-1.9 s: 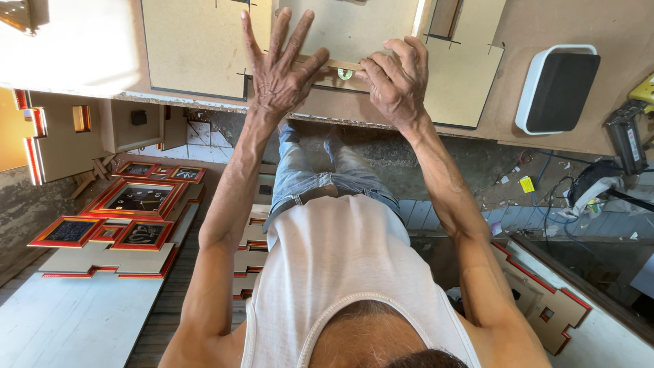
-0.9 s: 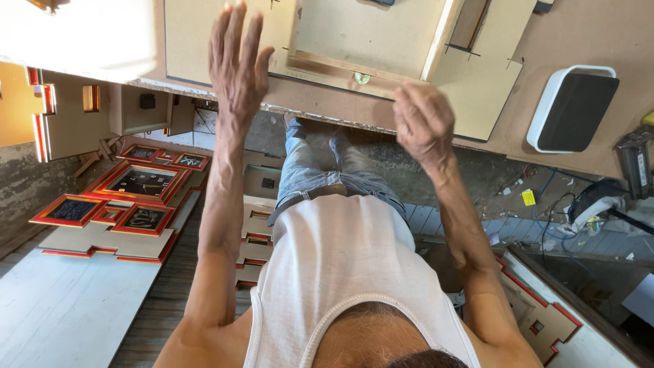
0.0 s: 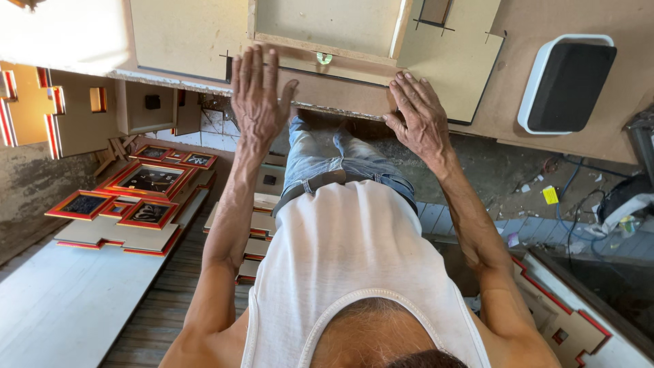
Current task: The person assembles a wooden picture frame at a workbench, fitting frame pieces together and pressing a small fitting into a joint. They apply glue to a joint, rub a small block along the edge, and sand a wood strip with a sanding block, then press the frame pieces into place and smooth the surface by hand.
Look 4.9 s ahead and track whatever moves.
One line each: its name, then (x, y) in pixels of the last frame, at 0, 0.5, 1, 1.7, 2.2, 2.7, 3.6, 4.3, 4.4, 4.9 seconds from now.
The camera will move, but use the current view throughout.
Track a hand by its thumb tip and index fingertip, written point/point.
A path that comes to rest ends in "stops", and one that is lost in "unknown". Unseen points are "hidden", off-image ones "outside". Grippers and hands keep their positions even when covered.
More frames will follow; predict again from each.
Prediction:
beige wooden clock frame with box back: (325, 31) (325, 31) (325, 31) (325, 31) (325, 31) (325, 31) (325, 31) (330, 12) (329, 8) (338, 12)
left hand: (297, 83)/(276, 52) (332, 88)/(320, 54) (301, 44)/(296, 29) (309, 59)/(305, 36) (371, 70)/(373, 47) (381, 72)/(368, 53) (372, 31)/(363, 29) (294, 33)/(279, 3) (279, 33)/(269, 3) (331, 46)/(332, 28)
right hand: (384, 121)/(393, 84) (384, 113)/(386, 84) (355, 89)/(365, 66) (335, 68)/(341, 59) (366, 98)/(369, 81) (399, 78)/(402, 61) (358, 94)/(379, 44) (371, 54)/(406, 20) (378, 52)/(400, 28) (394, 56)/(407, 46)

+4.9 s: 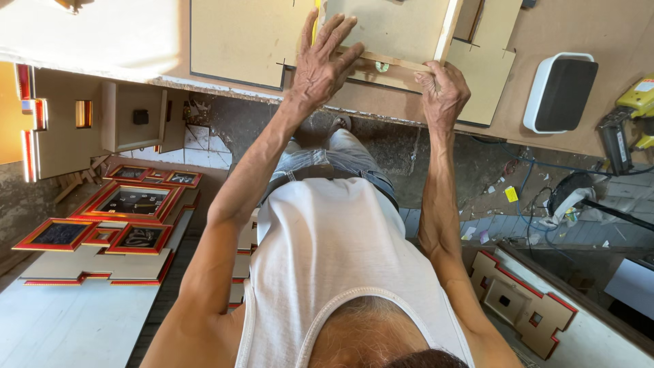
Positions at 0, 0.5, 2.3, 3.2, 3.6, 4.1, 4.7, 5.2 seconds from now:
beige wooden clock frame with box back: (378, 31) (373, 17) outside stops
brown paper tape strip: hidden hidden hidden (479, 162) (482, 94) (512, 107) (526, 89) (520, 90)
left hand: (358, 62)/(361, 45) (307, 20)/outside outside (466, 174)/(481, 135) (472, 124)/(478, 106) (508, 100)/(523, 94) (532, 136)/(553, 118) (497, 161)/(526, 134)
right hand: (417, 71)/(427, 63) (370, 78)/(394, 44) (429, 105)/(446, 90) (480, 163)/(484, 154) (539, 156)/(538, 148) (518, 133)/(514, 129) (507, 127)/(526, 134) (522, 186)/(530, 186)

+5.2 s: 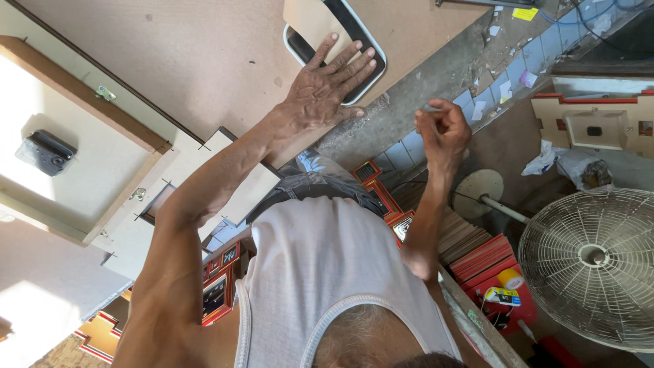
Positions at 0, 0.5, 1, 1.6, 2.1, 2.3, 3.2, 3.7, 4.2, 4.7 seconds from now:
brown paper tape strip: (322, 36) (322, 29) (324, 28) (327, 24) (334, 27) (331, 24) (370, 70) (396, 59) (244, 206) (152, 149)
left hand: (366, 121)/(374, 63) (336, 119)/(349, 26) (354, 124)/(371, 41) (353, 125)/(361, 33) (359, 114)/(365, 26) (372, 104)/(361, 20) (364, 74)/(342, 4) (391, 15)/outside (236, 211)/(216, 197) (115, 186)/(107, 192)
right hand: (419, 113)/(431, 102) (335, 103)/(357, 53) (347, 112)/(356, 83) (360, 75)/(377, 51) (369, 61)/(378, 62) (367, 52)/(379, 63) (405, 115)/(407, 118) (428, 91)/(431, 90) (266, 204)/(268, 195) (193, 103)/(208, 92)

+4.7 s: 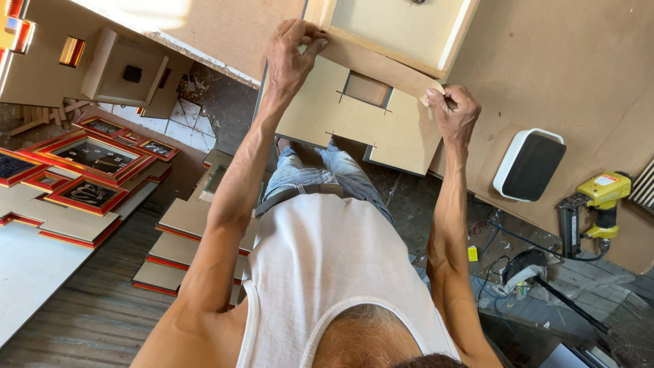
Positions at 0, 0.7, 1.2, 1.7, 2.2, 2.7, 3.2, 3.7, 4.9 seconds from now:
brown paper tape strip: (376, 66) (383, 62) (387, 61) (385, 59) (367, 51) (377, 57) (396, 63) (392, 62) (392, 56)
left hand: (327, 41)/(319, 35) (319, 40)/(313, 33) (319, 44)/(311, 37) (318, 45)/(311, 37) (322, 41)/(315, 33) (325, 40)/(313, 12) (331, 54)/(347, 30) (365, 62)/(365, 37) (327, 93)/(325, 51)
right hand: (430, 90)/(438, 97) (431, 91)/(436, 92) (435, 91)/(437, 93) (423, 95)/(442, 77) (388, 69)/(402, 47) (411, 82)/(420, 66) (410, 83)/(418, 72) (387, 75)/(401, 62) (398, 122)/(412, 96)

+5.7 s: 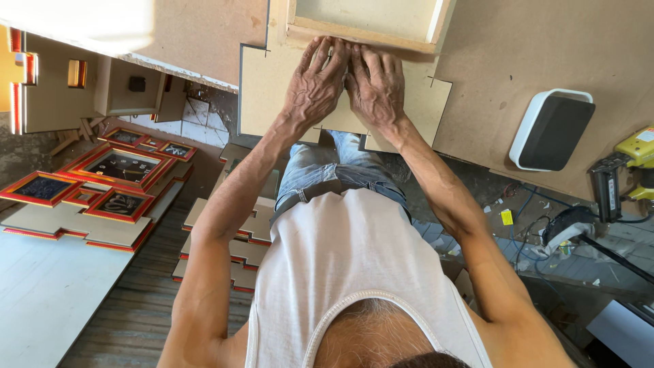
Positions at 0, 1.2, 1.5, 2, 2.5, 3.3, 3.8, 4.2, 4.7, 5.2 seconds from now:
beige wooden clock frame with box back: (353, 46) (353, 46) (353, 46) (353, 46) (353, 46) (353, 46) (339, 37) (348, 23) stops
brown paper tape strip: (358, 43) (358, 43) (358, 43) (358, 43) (358, 43) (358, 43) (340, 37) (349, 35) stops
left hand: (342, 79)/(345, 44) (384, 49)/(390, 23) (381, 59)/(385, 31) (394, 61)/(390, 32) (394, 12)/outside outside outside outside (339, 32)/outside (342, 33)/outside
right hand: (349, 74)/(356, 49) (381, 87)/(386, 63) (374, 88)/(381, 65) (398, 73)/(403, 55) (410, 92)/(420, 73) (357, 64)/(390, 17) (358, 67)/(410, 29) (384, 64)/(434, 32) (361, 43)/(379, 27) (401, 44)/(431, 12)

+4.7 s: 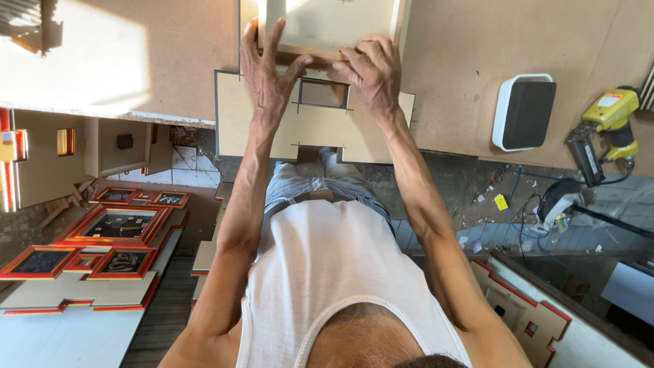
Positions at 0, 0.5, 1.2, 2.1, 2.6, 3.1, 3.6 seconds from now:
beige wooden clock frame with box back: (325, 56) (325, 56) (321, 24) (327, 14) stops
brown paper tape strip: (323, 61) (323, 61) (273, 47) outside outside stops
left hand: (316, 61)/(279, 13) (317, 61)/(254, 2) (264, 20)/outside (275, 8)/outside unknown
right hand: (337, 67)/(350, 50) (372, 62)/(394, 31) (298, 161)/(292, 126) (389, 66)/(393, 47) (383, 72)/(391, 57) (379, 101)/(393, 83) (346, 139)/(369, 99)

